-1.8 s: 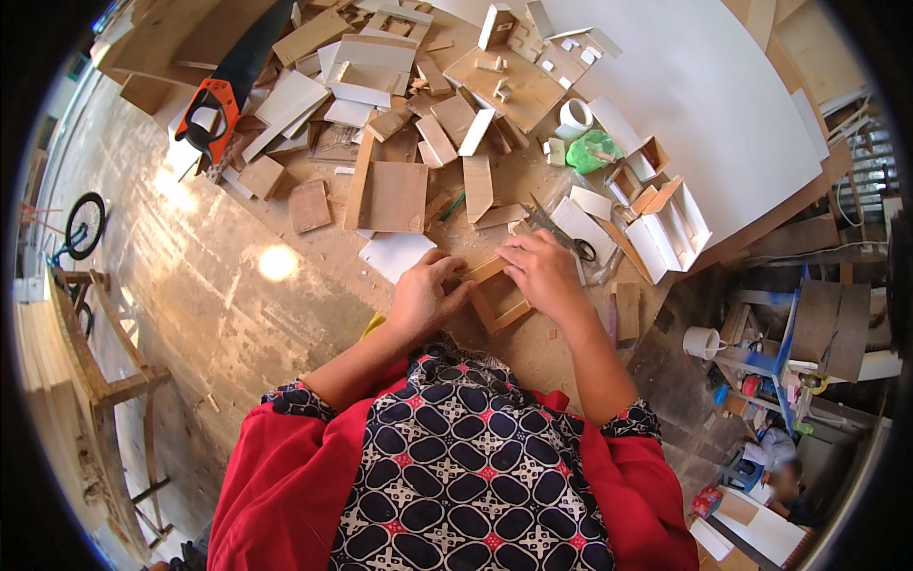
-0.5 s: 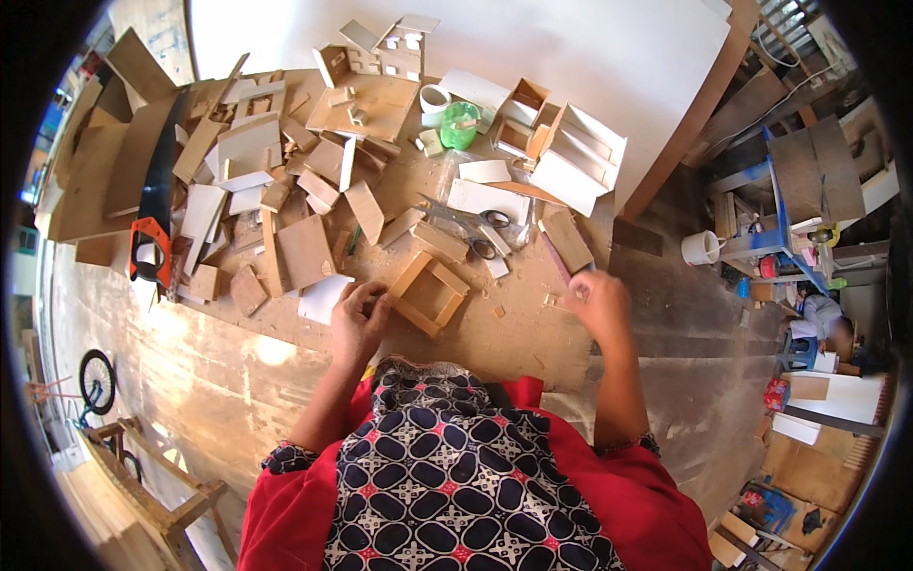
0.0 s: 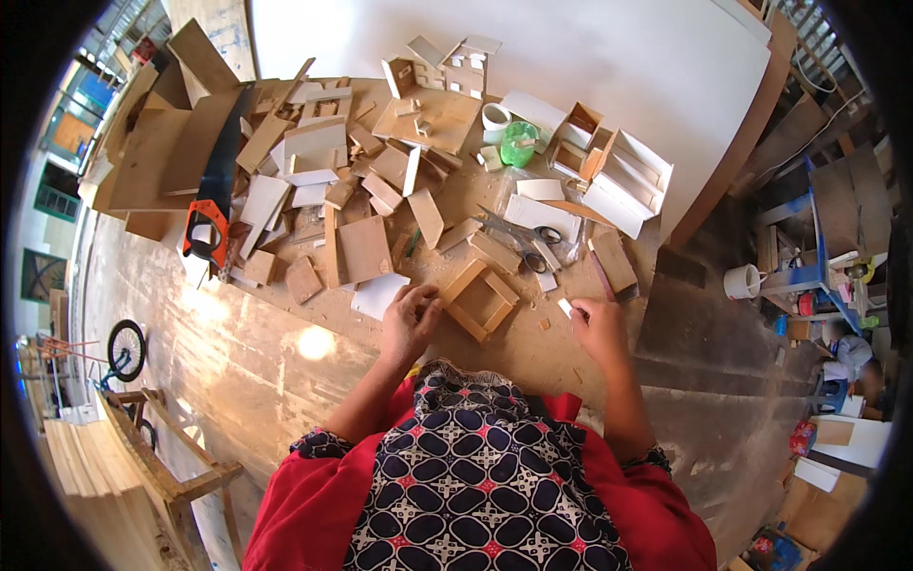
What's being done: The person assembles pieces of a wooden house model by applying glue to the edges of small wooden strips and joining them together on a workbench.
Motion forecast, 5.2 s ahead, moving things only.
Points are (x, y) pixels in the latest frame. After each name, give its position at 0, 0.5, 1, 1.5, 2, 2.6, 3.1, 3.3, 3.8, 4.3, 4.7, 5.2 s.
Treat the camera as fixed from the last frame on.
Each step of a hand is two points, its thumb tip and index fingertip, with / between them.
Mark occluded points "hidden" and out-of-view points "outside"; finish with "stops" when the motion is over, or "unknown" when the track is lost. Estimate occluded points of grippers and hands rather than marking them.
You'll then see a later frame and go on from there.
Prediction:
long thin wooden strip: (331, 246) (331, 246) (331, 246) (331, 246) (335, 240) (301, 245) (347, 270) (371, 286) (397, 327) (424, 312) (483, 305) (494, 320)
left hand: (437, 303)/(434, 293) (413, 322)/(416, 315) (368, 319)/(362, 320) (280, 287)/(281, 282) (277, 264)/(276, 258) (322, 249)/(344, 238) (353, 284)/(364, 302) (363, 300)/(381, 313) (358, 293)/(355, 295) (418, 311)/(434, 305) (464, 323)/(470, 328) (478, 333)/(472, 347)
right hand: (573, 313)/(574, 304) (566, 284)/(569, 267) (432, 193)/(449, 183) (404, 175)/(417, 173) (354, 261)/(365, 257) (331, 294)/(338, 292) (368, 263)/(373, 275) (411, 261)/(406, 281) (455, 338)/(454, 348) (452, 369)/(451, 368) (502, 333)/(497, 328) (514, 299)/(513, 305)

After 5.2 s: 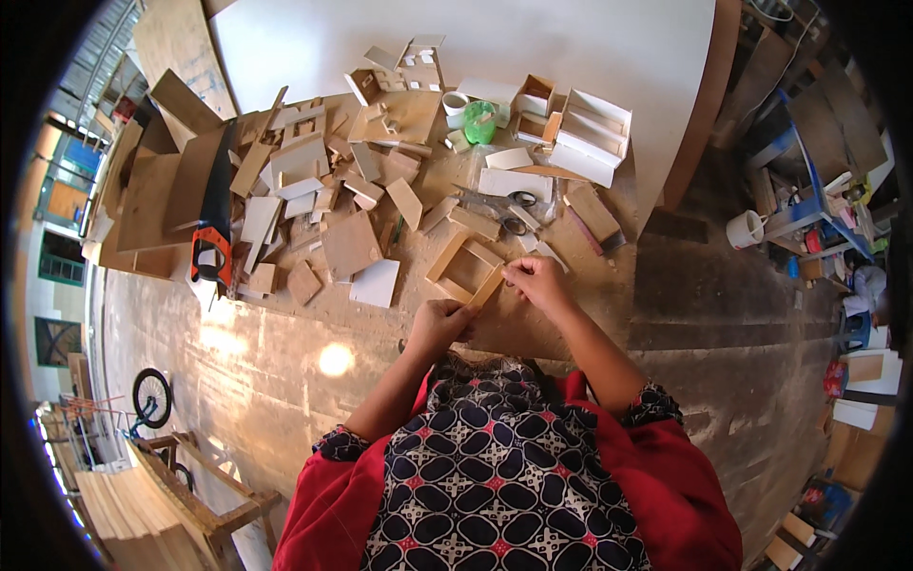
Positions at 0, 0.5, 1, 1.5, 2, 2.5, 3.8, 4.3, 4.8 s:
long thin wooden strip: (486, 288) (487, 282) (487, 282) (482, 285) (484, 284) (443, 267) (430, 235) (507, 260) (526, 267)
black-handled scissors: (501, 207) (501, 207) (501, 207) (501, 207) (501, 207) (501, 207) (475, 297) (507, 312) (513, 317)
left hand: (474, 305)/(473, 321) (467, 309)/(470, 322) (464, 311)/(469, 320) (461, 311)/(465, 317) (461, 310)/(464, 312) (423, 301)/(430, 300) (412, 278)/(420, 278) (472, 293)/(477, 299) (485, 300)/(491, 302)
right hand: (505, 267)/(506, 275) (507, 256)/(515, 255) (505, 258)/(512, 257) (505, 258)/(510, 257) (506, 256)/(511, 255) (523, 218)/(524, 192) (497, 343)/(493, 290) (520, 346)/(515, 311) (508, 362)/(515, 315)

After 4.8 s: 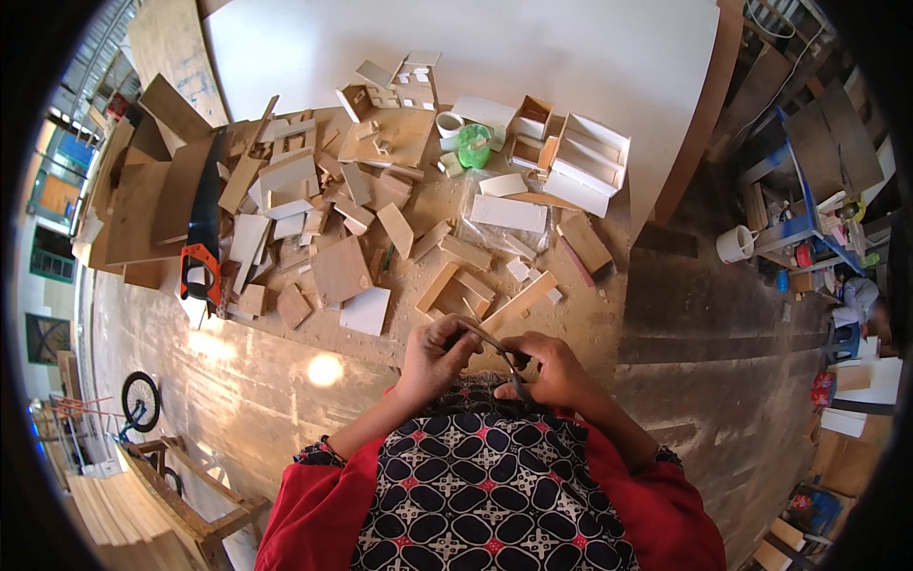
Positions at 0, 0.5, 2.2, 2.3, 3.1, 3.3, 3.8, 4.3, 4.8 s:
long thin wooden strip: (516, 305) (536, 317) (547, 319) (547, 319) (543, 325) (543, 325) (543, 325) (523, 310) (481, 306)
black-handled scissors: (502, 353) (519, 360) (536, 370) (536, 370) (551, 269) (523, 232) stops
short wooden strip offcut: hidden hidden hidden hidden (416, 297) (418, 303) (410, 315) (455, 308) (383, 285)
left hand: (475, 335)/(480, 337) (497, 347)/(499, 353) (521, 349)/(519, 359) (520, 349)/(519, 359) (413, 290)/(416, 263) (415, 297)/(418, 270) (409, 310)/(413, 286) (450, 300)/(459, 291) (389, 295)/(387, 277)
right hand: (497, 395)/(504, 348) (508, 397)/(519, 366) (522, 389)/(539, 373) (522, 389)/(539, 373) (550, 304)/(566, 276) (538, 260)/(553, 236) (542, 301)/(541, 300) (523, 305)/(523, 278) (493, 294)/(498, 275)

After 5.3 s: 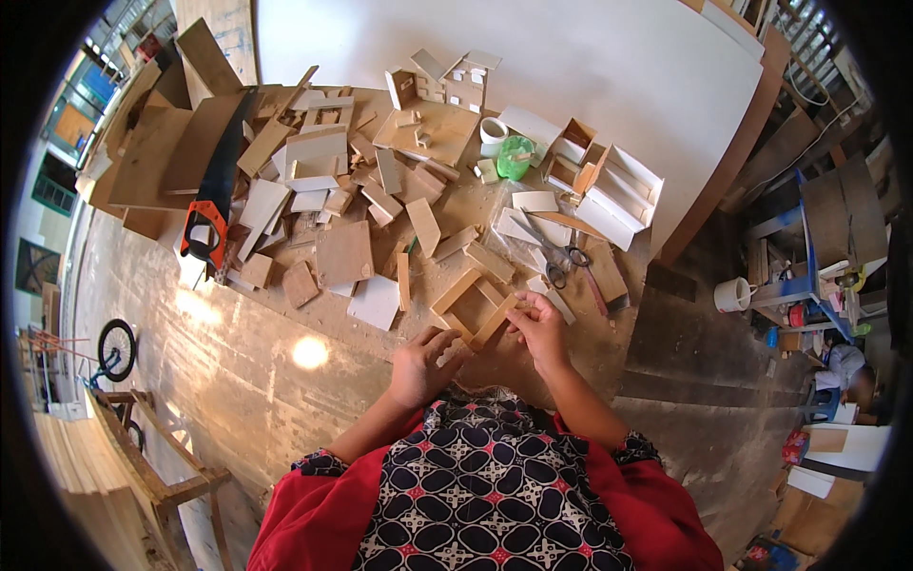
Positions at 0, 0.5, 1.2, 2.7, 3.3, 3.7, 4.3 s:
left hand: (459, 353)/(458, 335) (462, 351)/(460, 341) (462, 350)/(460, 341) (426, 343)/(428, 335) (433, 336)/(435, 326) (433, 316)/(437, 307) (462, 333)/(465, 313)
right hand: (507, 312)/(515, 297) (508, 313)/(513, 300) (511, 311)/(515, 301) (541, 208)/(540, 200) (531, 156)/(535, 148) (502, 320)/(490, 310) (495, 353)/(488, 347)

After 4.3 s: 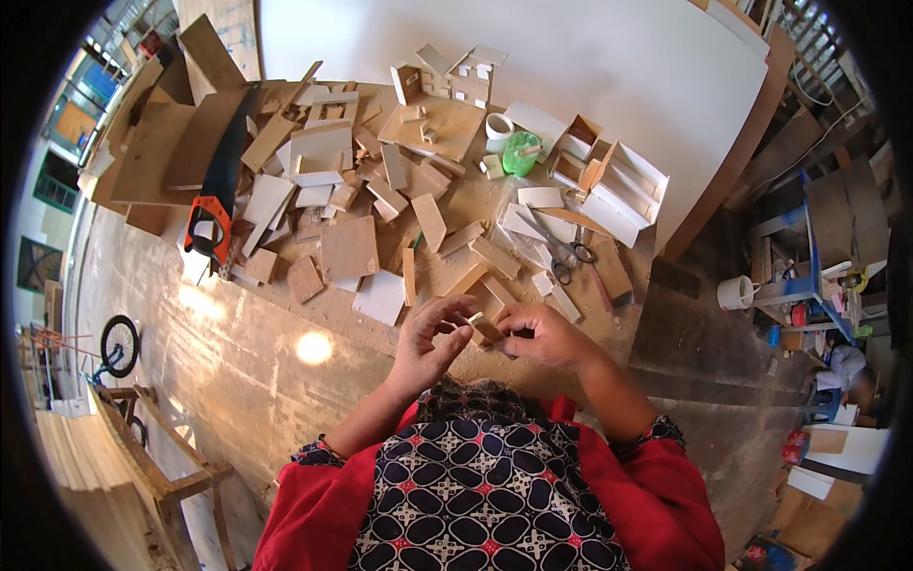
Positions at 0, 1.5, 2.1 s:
long thin wooden strip: (485, 328) (451, 321) (454, 343)
black-handled scissors: (556, 247) (556, 247) (554, 284)
left hand: (468, 329)/(471, 308) (449, 321)/(457, 326) (452, 331)/(467, 339)
right hand: (500, 349)/(493, 342) (563, 269)/(571, 241) (545, 306)/(551, 273)

